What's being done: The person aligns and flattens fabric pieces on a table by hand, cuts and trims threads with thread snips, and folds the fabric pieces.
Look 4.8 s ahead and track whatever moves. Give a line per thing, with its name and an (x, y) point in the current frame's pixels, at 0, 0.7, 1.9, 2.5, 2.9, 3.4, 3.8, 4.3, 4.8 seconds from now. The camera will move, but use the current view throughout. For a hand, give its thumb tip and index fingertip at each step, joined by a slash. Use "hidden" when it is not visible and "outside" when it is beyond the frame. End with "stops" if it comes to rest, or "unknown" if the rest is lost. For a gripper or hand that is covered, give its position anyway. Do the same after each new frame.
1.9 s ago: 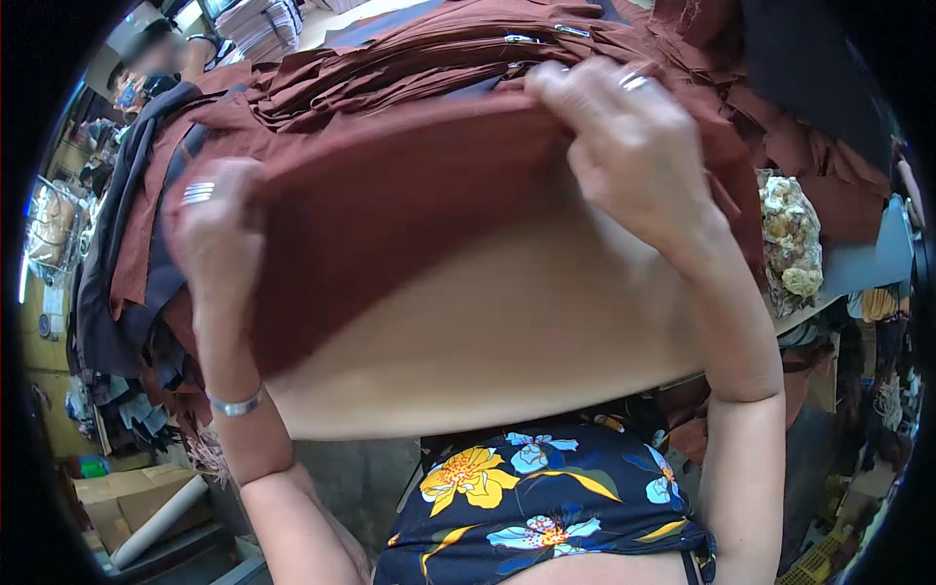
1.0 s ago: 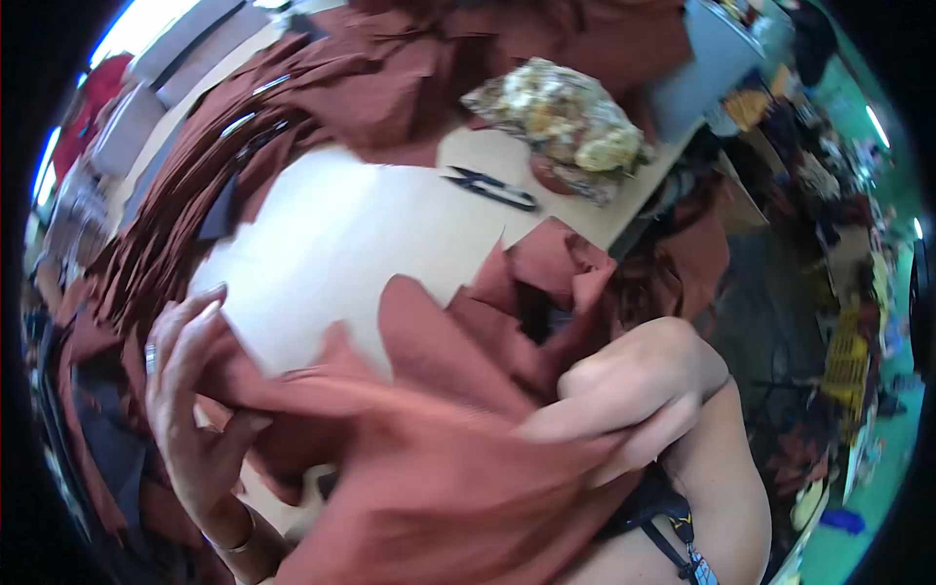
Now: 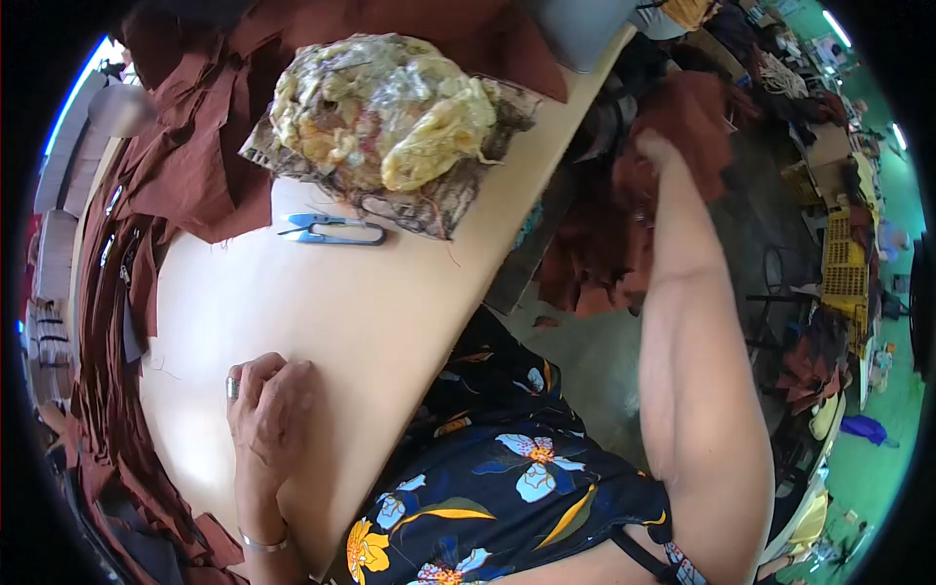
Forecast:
rust-red fabric piece: (680, 135) (628, 207) (386, 457) stops
rust-red garment with dark lining: hidden (100, 355) (189, 394) (161, 454) (184, 432) (190, 416) (189, 378) (191, 394) (182, 425)
glue-crusted cardboard lid: (383, 124) (383, 124) (383, 124) (383, 124) (383, 124) (383, 124) (345, 114) (320, 125) (316, 112)
left hand: (298, 399)/(298, 367) (141, 344)/(127, 332) (160, 422)/(139, 396) (101, 496)/(107, 475) (134, 509)/(121, 485) (237, 448)/(209, 419) (240, 421)/(204, 379) (238, 426)/(195, 382) (195, 387)/(192, 370)
right hand: (617, 142)/(626, 145) (647, 152)/(649, 142) (270, 371)/(193, 332) (230, 429)/(218, 396) (204, 370)/(182, 358) (188, 333)/(165, 326) (331, 167)/(265, 48) (294, 136)/(248, 58) (298, 440)/(225, 395)

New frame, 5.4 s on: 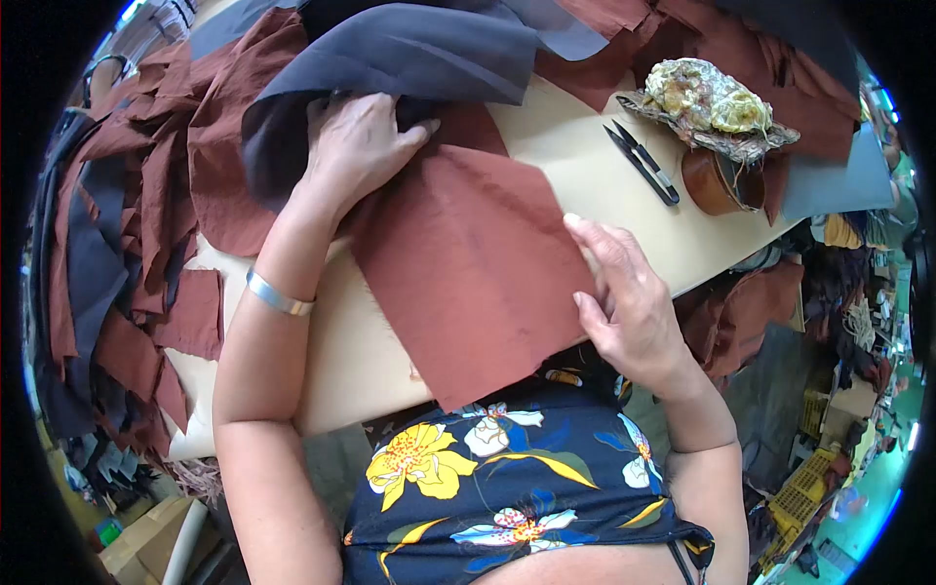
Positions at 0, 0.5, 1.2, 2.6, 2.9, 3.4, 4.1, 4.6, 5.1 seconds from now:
rust-red garment with dark lining: (409, 146) (410, 126) (419, 108) (384, 141) (383, 146) (393, 129) (397, 129) (408, 112) (395, 107)
left hand: (427, 131)/(391, 112) (428, 79)/(408, 68) (402, 158)/(389, 113) (367, 150)/(390, 104) (367, 149)/(391, 103) (369, 128)/(392, 89) (371, 128)/(393, 87) (366, 127)/(392, 81) (361, 136)/(372, 100)
right hand: (581, 295)/(570, 216) (482, 339)/(450, 281) (720, 217)/(745, 181) (457, 157)/(422, 133) (476, 187)/(447, 182) (489, 213)/(443, 193) (534, 332)/(502, 291) (546, 358)/(520, 348) (768, 215)/(749, 180)

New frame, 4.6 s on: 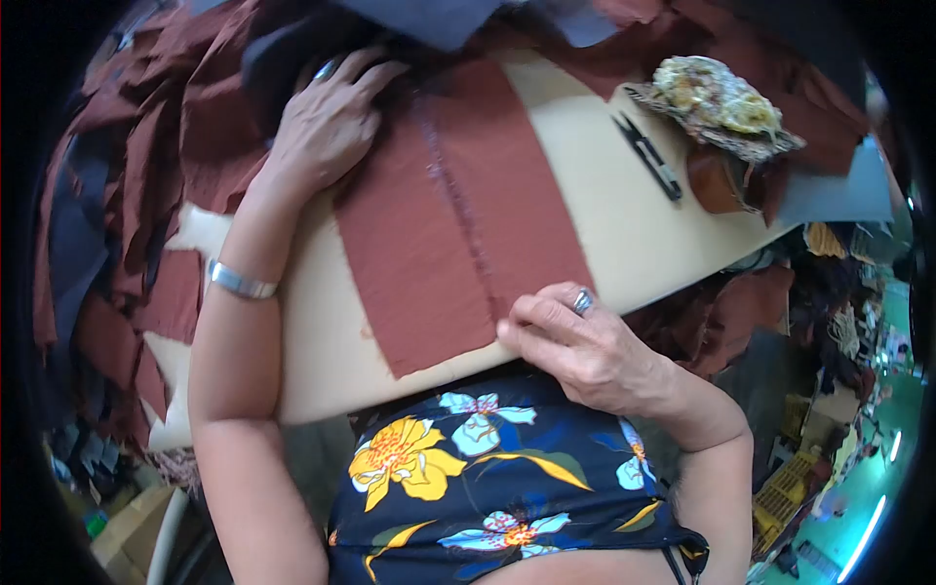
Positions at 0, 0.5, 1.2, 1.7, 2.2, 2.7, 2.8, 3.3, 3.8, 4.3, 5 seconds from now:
rust-red garment with dark lining: (409, 88) (396, 82) (388, 98) (385, 103) (389, 103) (395, 93) (396, 92) (394, 104) (395, 108) (392, 102) (356, 95)
left hand: (364, 101)/(395, 55) (357, 110)/(372, 73) (356, 112)/(365, 77) (357, 104)/(367, 73) (360, 103)/(367, 74) (360, 101)/(365, 73) (361, 102)/(366, 73) (366, 100)/(366, 74) (355, 106)/(364, 78) (361, 104)/(366, 78) (310, 131)/(341, 107)
right hand: (544, 350)/(518, 339) (768, 217)/(751, 182) (506, 121)/(457, 111) (446, 104)/(408, 107) (471, 205)/(444, 198) (787, 228)/(769, 198) (771, 220)/(755, 201) (504, 227)/(455, 214) (512, 345)/(487, 347) (514, 349)/(486, 347) (527, 3)/outside

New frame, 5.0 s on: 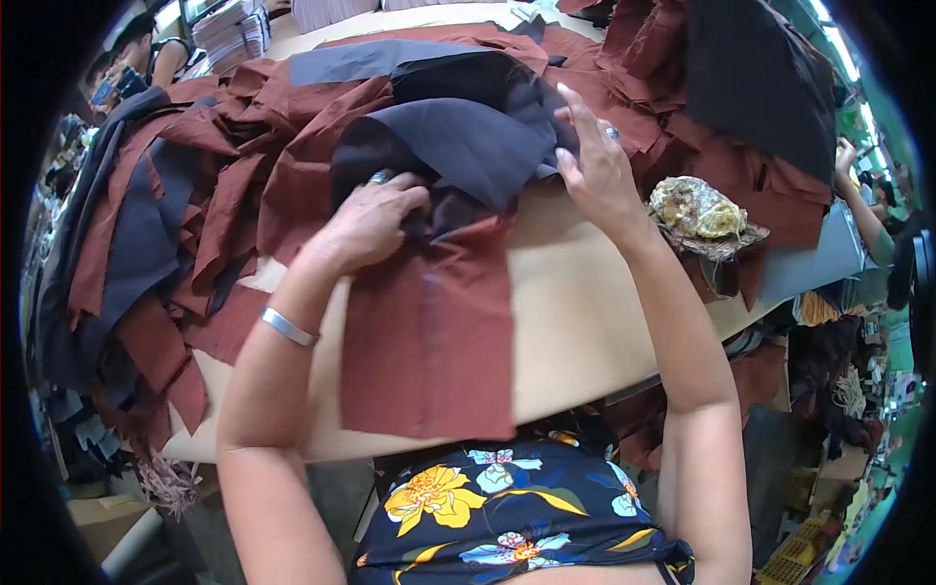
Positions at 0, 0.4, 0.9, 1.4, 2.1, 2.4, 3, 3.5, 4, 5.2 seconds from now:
rust-red garment with dark lining: (431, 205) (360, 242) (411, 247) (388, 215) (354, 235) (345, 249) (283, 295) (403, 241) (399, 244) (417, 243)
left hand: (393, 226)/(419, 212) (281, 258)/(288, 231) (321, 240)/(327, 233) (415, 148)/(421, 101) (317, 298)/(336, 281) (303, 292)/(311, 263) (199, 126)/(209, 93) (494, 275)/(511, 227) (388, 229)/(391, 219) (516, 287)/(512, 253)
right hand: (561, 150)/(564, 86) (408, 164)/(396, 82) (579, 284)/(565, 231) (595, 285)/(602, 218) (561, 216)/(535, 164) (577, 206)/(538, 161) (428, 297)/(421, 181) (559, 227)/(573, 167) (527, 202)/(528, 147) (528, 188)/(513, 141)

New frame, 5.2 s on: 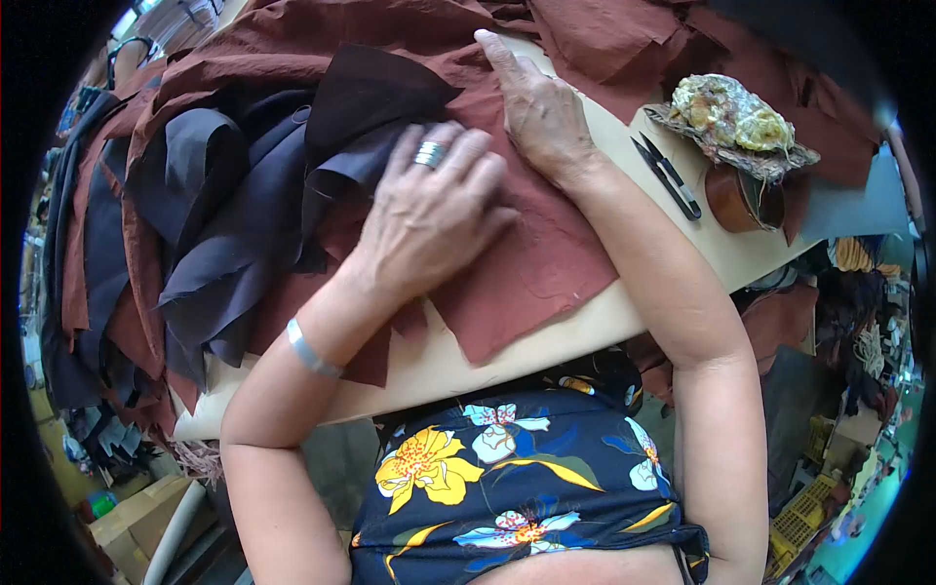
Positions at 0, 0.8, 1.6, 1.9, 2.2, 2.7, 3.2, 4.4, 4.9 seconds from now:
rust-red garment with dark lining: (373, 168) (407, 115) (372, 175) (369, 184) (372, 189) (373, 191) (376, 191) (388, 153) (372, 193)
left hand: (502, 208)/(492, 165) (438, 194)/(432, 135) (423, 155)/(413, 108) (425, 153)/(414, 106) (421, 151)/(415, 104) (417, 146)/(416, 103) (420, 141)/(418, 101) (395, 126)/(413, 105) (402, 134)/(414, 99)
right hand: (513, 85)/(484, 31) (746, 238)/(767, 198) (477, 137)/(444, 120) (465, 134)/(432, 117) (467, 135)/(435, 124) (512, 195)/(488, 192) (531, 226)/(490, 205) (793, 236)/(783, 197) (549, 170)/(500, 154)

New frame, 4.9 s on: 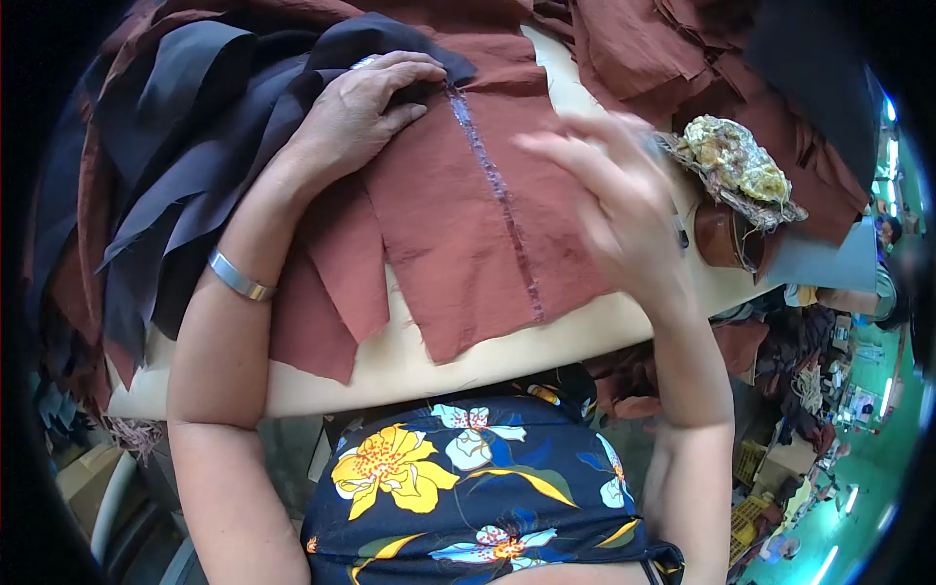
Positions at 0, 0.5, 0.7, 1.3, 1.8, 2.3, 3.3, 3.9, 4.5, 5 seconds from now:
rust-red garment with dark lining: (366, 161) (375, 166) (371, 169) (369, 165) (372, 161) (374, 159) (375, 107) (354, 99) (284, 116) (184, 42)
glue-crusted cardboard lid: (734, 170) (734, 170) (734, 170) (734, 170) (734, 170) (734, 170) (733, 164) (750, 214) (758, 222) (803, 244)
left hand: (414, 104)/(438, 70) (423, 114)/(445, 67) (420, 114)/(445, 66) (416, 113)/(432, 77) (421, 110)/(445, 68) (420, 110)/(444, 69) (407, 116)/(438, 72) (421, 116)/(447, 71) (230, 10)/(200, 15) unknown
right hand: (579, 178)/(538, 150) (483, 107)/(445, 95) (503, 140)/(462, 132) (550, 305)/(525, 263) (562, 251)/(526, 222) (570, 342)/(541, 317) (735, 184)/(755, 109) (763, 242)/(797, 209) (775, 246)/(817, 233) (800, 285)/(871, 275)

